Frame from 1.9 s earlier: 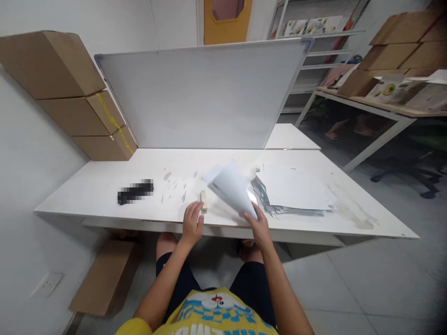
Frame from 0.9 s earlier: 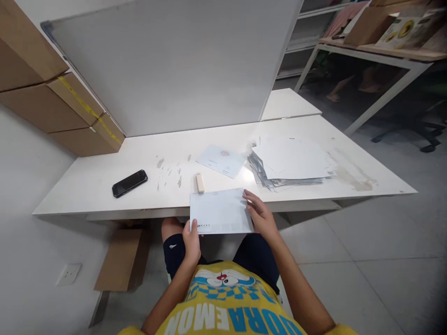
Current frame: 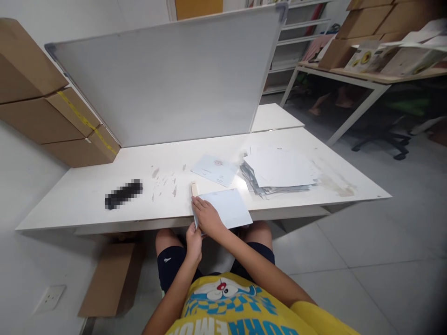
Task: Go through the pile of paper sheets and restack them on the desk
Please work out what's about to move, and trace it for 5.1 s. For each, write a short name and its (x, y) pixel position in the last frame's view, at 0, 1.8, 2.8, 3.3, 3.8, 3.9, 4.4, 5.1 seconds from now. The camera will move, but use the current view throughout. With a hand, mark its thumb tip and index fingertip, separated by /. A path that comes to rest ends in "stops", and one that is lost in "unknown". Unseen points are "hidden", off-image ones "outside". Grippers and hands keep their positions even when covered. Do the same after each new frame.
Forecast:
light blue paper sheet: (225, 209) (256, 172) stops
white printed sheet with QR code: hidden (226, 242) (225, 211) (248, 190) (280, 170) stops
white sheet with dense text: hidden (218, 170) (218, 170) (218, 170) (218, 170) (214, 174) (239, 205) (231, 220)
left hand: (203, 222)/(203, 222) (198, 234)/(195, 235) (206, 208)/(201, 192) (201, 199)/(203, 187) (200, 195)/(198, 183) (200, 196)/(198, 185) (195, 196)/(198, 188) (209, 229)/(214, 228)
right hand: (197, 214)/(189, 204) (253, 229)/(238, 220) (242, 206)/(237, 195) (272, 184)/(271, 170) (224, 181)/(226, 168) (219, 195)/(222, 180) (260, 210)/(254, 206) (252, 208)/(249, 204)

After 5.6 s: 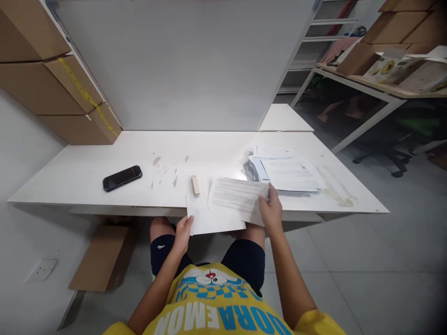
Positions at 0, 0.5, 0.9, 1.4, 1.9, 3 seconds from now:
blank white sheet: (210, 217) (232, 221) (232, 221) (212, 223) (304, 185) (283, 175)
left hand: (195, 216)/(197, 218) (205, 214)/(205, 220) (205, 214)/(205, 217) (193, 220)/(199, 220) (221, 206)/(232, 208) (206, 216)/(206, 216)

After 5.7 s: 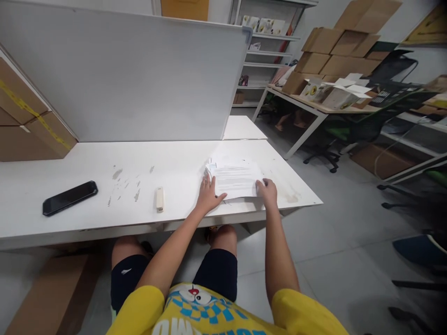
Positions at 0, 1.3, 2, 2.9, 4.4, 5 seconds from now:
white sheet with dense text: (237, 181) (250, 205) (200, 213) (174, 218) (188, 224) (224, 211)
left hand: (226, 194)/(214, 178) (220, 210)/(216, 194) (180, 219)/(185, 216) (147, 229)/(150, 223) (161, 219)/(163, 206) (189, 231)/(186, 212)
right hand: (260, 185)/(263, 183) (259, 215)/(254, 206) (205, 226)/(212, 212) (196, 220)/(195, 215) (211, 222)/(210, 216) (248, 215)/(248, 207)

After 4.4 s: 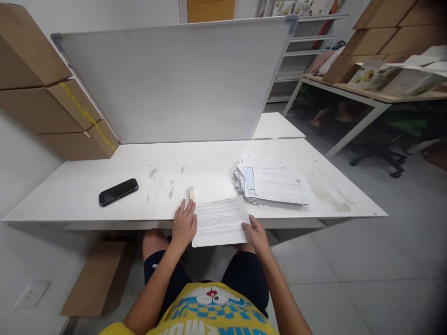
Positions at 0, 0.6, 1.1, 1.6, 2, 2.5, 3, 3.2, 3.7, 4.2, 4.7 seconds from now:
white sheet with dense text: (221, 221) (259, 212) (272, 198) (287, 184) (283, 191) (274, 190) (285, 182) (275, 176) (173, 186) (166, 184) (167, 182)
bundle of paper sheets: hidden hidden (273, 168) (276, 163) (277, 174) (274, 178) (286, 162) (276, 153) (168, 178) (164, 180) (166, 176)
left hand: (195, 215)/(196, 202) (223, 228)/(219, 209) (249, 178)/(241, 172) (263, 183)/(257, 165) (258, 181)/(256, 177) (249, 188)/(243, 181) (248, 184)/(242, 178) (235, 180)/(228, 175) (155, 202)/(149, 195) (147, 193)/(140, 185) (162, 199)/(165, 195)
right hand: (244, 222)/(242, 216) (288, 218)/(287, 210) unknown

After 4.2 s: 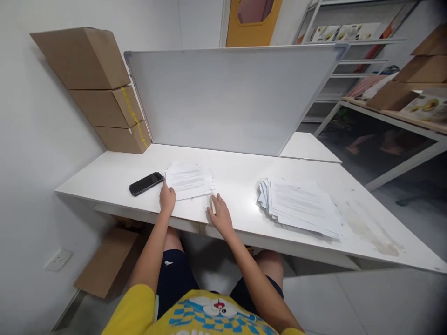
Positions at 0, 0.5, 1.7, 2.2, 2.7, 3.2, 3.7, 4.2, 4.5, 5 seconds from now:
white printed sheet with QR code: (192, 179) (192, 179) (192, 179) (192, 179) (192, 179) (192, 179) (192, 179) (192, 179) (190, 178) (189, 194)
white sheet with dense text: (190, 183) (191, 181) (238, 227) (253, 214) (228, 235) (242, 230) (245, 227) (281, 212) (305, 203) (305, 203)
left hand: (172, 188)/(167, 180) (185, 196)/(188, 193) (217, 245)/(221, 235) (228, 213)/(223, 201) (207, 232)/(205, 228) (217, 218)/(220, 207) (220, 214)/(226, 201) (204, 199)/(206, 189) (192, 191)/(193, 191) (192, 206)/(196, 202)
right hand: (210, 208)/(211, 196) (213, 205)/(213, 196) (263, 227)/(262, 222) (276, 220)/(273, 217) (255, 239)/(251, 239) (268, 237)/(264, 233) (276, 226)/(271, 221) unknown

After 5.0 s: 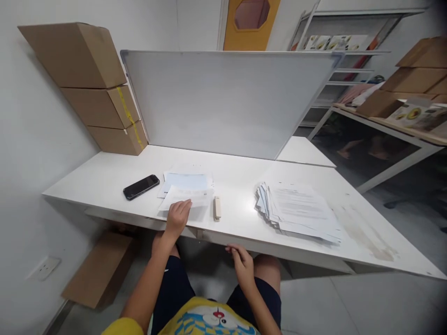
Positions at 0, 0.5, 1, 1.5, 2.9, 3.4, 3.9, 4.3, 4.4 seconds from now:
light blue paper sheet: (186, 181) (186, 181) (186, 181) (186, 181) (224, 245) (230, 239) (248, 239) stops
white printed sheet with QR code: (186, 198) (195, 231) (220, 234) (235, 245) hidden hidden hidden hidden hidden
left hand: (190, 210)/(194, 206) (199, 254)/(206, 253) (188, 249)/(197, 240) (196, 236)/(200, 223) (202, 248)/(197, 235) (202, 239)/(194, 224) (219, 244)/(219, 230) (220, 230)/(221, 214) (222, 226)/(224, 211)
right hand: (233, 244)/(227, 243) (219, 237)/(216, 235) (246, 245)/(241, 241) (261, 253)/(259, 250) (246, 249)/(245, 237) (255, 237)/(258, 227) (269, 238)/(267, 230) stops

